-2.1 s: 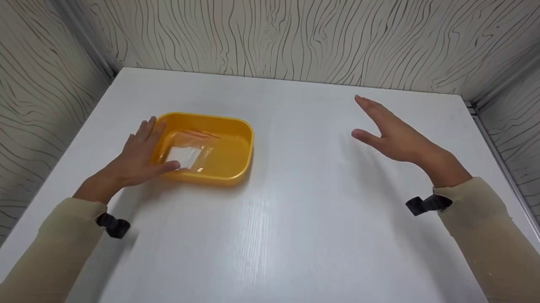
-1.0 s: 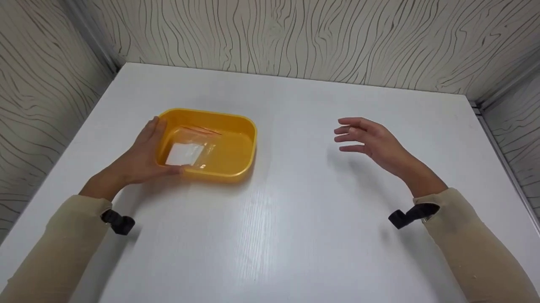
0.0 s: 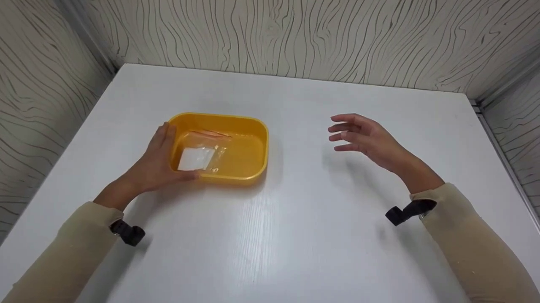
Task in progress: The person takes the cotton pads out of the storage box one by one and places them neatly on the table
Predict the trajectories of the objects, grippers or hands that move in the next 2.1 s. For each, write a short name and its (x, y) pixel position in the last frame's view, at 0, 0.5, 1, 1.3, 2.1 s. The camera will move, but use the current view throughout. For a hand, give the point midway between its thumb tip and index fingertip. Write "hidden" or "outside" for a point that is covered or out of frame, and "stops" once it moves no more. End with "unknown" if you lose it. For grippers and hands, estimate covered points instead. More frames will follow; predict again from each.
yellow plastic storage box: (219, 148) (227, 151) (234, 157) (238, 160) (240, 160)
right hand: (341, 136) (333, 133) (326, 132) (318, 132) (284, 132)

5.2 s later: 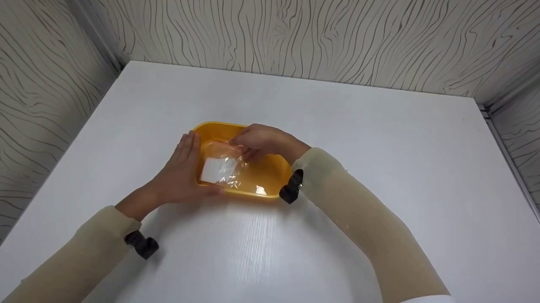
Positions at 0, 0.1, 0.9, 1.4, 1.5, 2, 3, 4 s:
right hand: (238, 154) (239, 154) (241, 156) (239, 157) (240, 156) (234, 155) (228, 151) (223, 162)

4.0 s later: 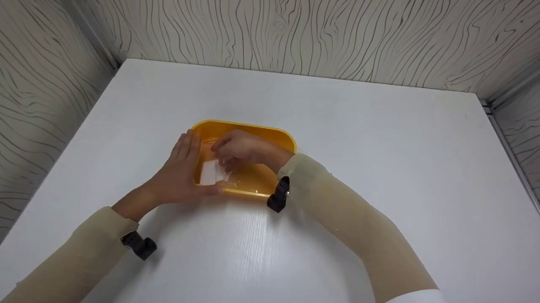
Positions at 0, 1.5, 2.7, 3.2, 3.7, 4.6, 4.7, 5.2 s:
cotton pad in a clear zip bag: (219, 166) (219, 164) (224, 157) (229, 154) (238, 147) (257, 147) (264, 144) (281, 144)
right hand: (222, 160) (224, 156) (234, 148) (239, 145) (248, 140) (269, 139) (275, 138) (293, 137)

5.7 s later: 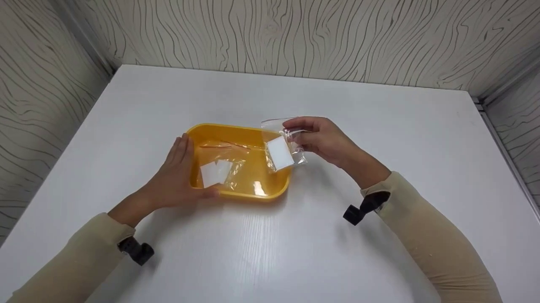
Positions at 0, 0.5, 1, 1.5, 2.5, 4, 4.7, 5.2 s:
cotton pad in a clear zip bag: (282, 146) (297, 150) (313, 153) (326, 158) (361, 165) (413, 167) (434, 172) (444, 174)
right hand: (295, 140) (309, 144) (324, 149) (337, 154) (373, 163) (426, 165) (447, 170) (457, 171)

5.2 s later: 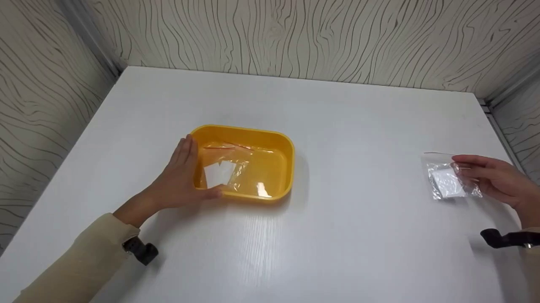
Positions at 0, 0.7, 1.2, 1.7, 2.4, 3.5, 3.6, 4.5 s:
right hand: (463, 174) (466, 176) (463, 172) (471, 172) (476, 176) (459, 169) (459, 167) (444, 159)

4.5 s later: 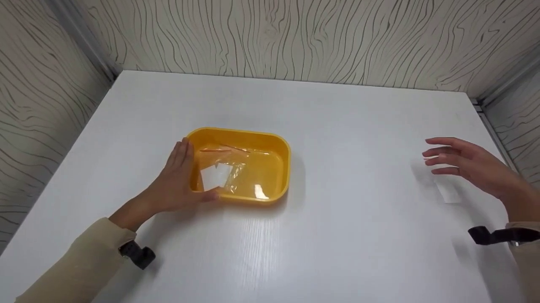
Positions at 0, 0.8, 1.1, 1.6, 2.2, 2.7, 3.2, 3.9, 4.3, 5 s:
right hand: (437, 158) (424, 155) (419, 154) (407, 153) (394, 150) (382, 149) (366, 149) (347, 146) (337, 146) (320, 147)

